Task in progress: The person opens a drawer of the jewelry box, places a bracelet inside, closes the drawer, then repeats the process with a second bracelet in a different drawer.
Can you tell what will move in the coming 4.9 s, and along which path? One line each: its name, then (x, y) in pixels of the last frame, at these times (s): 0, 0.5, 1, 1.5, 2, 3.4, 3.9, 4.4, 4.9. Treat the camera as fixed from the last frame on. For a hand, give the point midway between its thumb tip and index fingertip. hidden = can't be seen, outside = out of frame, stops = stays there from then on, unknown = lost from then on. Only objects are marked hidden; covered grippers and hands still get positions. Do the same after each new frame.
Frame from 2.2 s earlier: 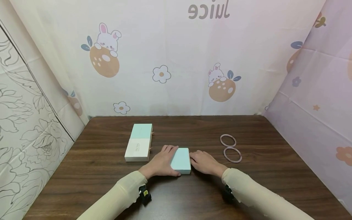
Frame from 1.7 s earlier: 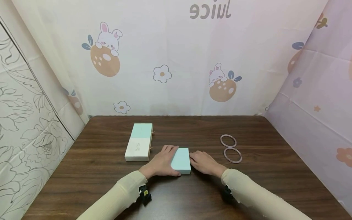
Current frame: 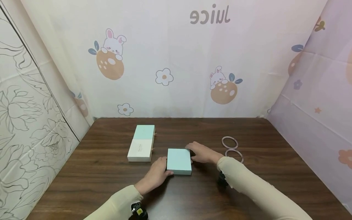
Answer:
light blue jewelry box: (179, 161) (180, 161) (183, 155) (186, 147) (187, 145) (186, 127) (186, 122) stops
left hand: (176, 167) (177, 167) (178, 157) (179, 145) (179, 138) (181, 120) stops
right hand: (192, 155) (193, 156) (198, 155) (202, 151) (203, 153) (199, 135) (198, 129) stops

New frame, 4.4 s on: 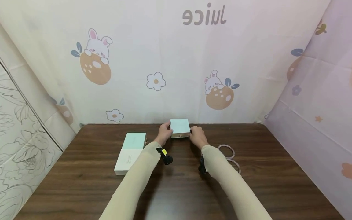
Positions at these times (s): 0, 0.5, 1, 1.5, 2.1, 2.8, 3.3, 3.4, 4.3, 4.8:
left hand: (176, 126) (176, 127) (175, 128) (163, 125) (132, 142) (125, 163) (127, 162) (127, 162) (128, 163) (133, 164)
right hand: (194, 134) (194, 136) (195, 139) (194, 136) (173, 148) (148, 165) (143, 169) (143, 169) (144, 170) (149, 170)

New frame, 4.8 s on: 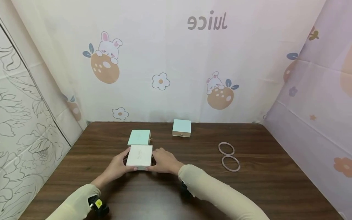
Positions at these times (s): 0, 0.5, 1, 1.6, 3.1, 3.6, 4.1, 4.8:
white jewelry box: (140, 157) (149, 158) (159, 158) (171, 160) (176, 161) stops
left hand: (139, 158) (148, 158) (158, 159) (169, 160) (174, 162) (172, 160) (176, 159) (178, 162)
right hand: (154, 164) (163, 165) (173, 166) (184, 167) (189, 168) (196, 163) stops

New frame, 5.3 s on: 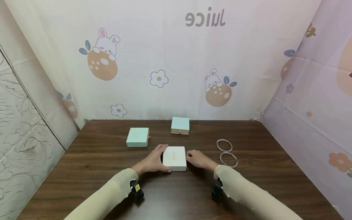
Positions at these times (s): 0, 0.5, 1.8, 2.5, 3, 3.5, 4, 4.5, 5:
right hand: (192, 160) (193, 159) (195, 160) (195, 160) (196, 160) (197, 160) (199, 160) (200, 160) (202, 160)

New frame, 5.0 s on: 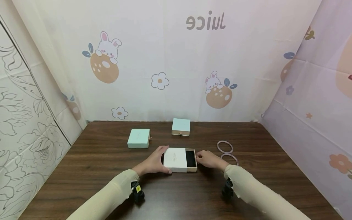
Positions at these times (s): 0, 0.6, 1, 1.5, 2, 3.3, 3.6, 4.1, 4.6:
right hand: (204, 162) (205, 162) (205, 162) (207, 163) (208, 163) (211, 163) (211, 163) (212, 162) (217, 159)

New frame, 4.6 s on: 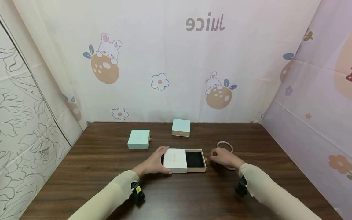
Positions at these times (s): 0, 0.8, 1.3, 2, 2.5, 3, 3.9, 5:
pale pink bangle bracelet: (230, 163) (230, 163) (230, 163) (229, 162) (229, 163) (229, 161) (218, 155) (202, 155)
right hand: (217, 160) (238, 158) (241, 162) (241, 162) (241, 162) (241, 161) (230, 154) (214, 152)

